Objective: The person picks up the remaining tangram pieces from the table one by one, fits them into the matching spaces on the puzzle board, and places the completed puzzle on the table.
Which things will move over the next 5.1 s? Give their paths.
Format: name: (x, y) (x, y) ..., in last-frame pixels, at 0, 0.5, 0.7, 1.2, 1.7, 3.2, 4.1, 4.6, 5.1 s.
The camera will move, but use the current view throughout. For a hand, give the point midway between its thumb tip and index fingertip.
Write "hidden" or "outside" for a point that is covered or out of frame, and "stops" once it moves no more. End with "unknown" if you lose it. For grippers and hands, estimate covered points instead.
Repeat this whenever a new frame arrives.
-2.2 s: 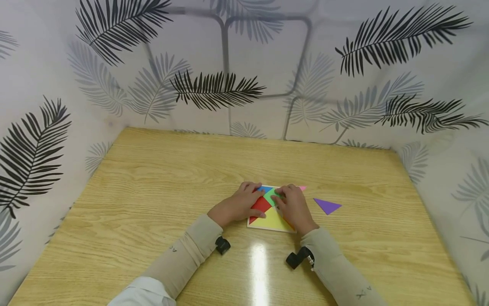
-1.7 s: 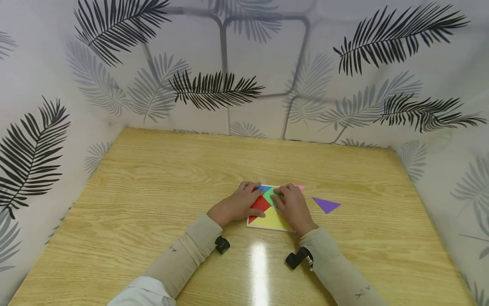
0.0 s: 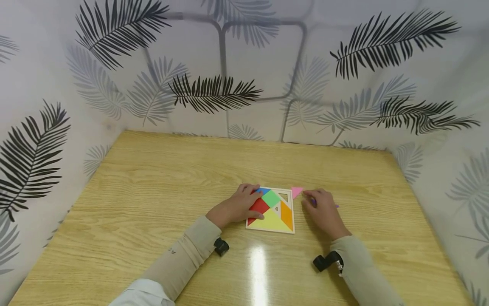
small pink triangle tangram piece: (296, 191) (296, 191) (297, 193) (300, 194) (299, 197) (280, 208) (277, 210) stops
right hand: (299, 193) (293, 189) (294, 190) (297, 190) (300, 190) (279, 195) (274, 199) stops

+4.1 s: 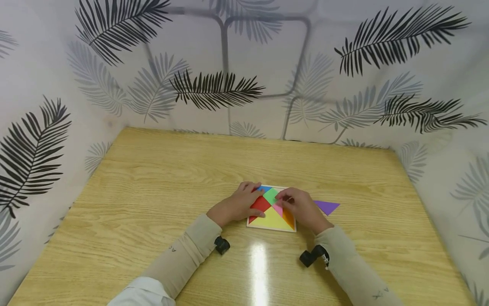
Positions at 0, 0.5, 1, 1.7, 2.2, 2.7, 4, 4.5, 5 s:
right hand: (276, 197) (275, 200) (275, 201) (276, 201) (277, 199) (298, 197) (320, 204) (322, 206) (321, 201)

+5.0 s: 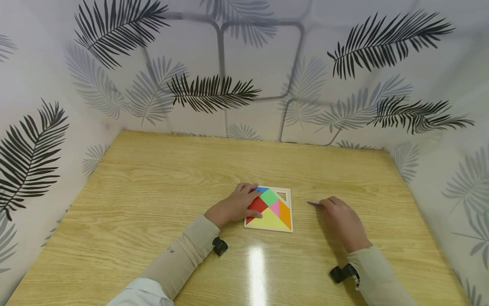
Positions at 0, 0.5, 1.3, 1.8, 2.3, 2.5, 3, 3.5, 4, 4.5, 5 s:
purple triangle tangram piece: (315, 203) (314, 203) (295, 198) (286, 196) (283, 194) (283, 194) (282, 193) (282, 193) (279, 191) (284, 194) (284, 194)
right hand: (317, 202) (313, 197) (295, 190) (287, 187) (283, 187) (283, 186) (281, 189) (280, 190) (279, 192) (265, 202) (264, 205)

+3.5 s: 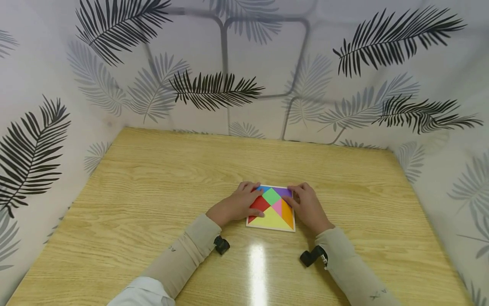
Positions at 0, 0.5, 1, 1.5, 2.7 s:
right hand: (283, 189) (281, 191) (267, 202) (267, 204) (273, 216)

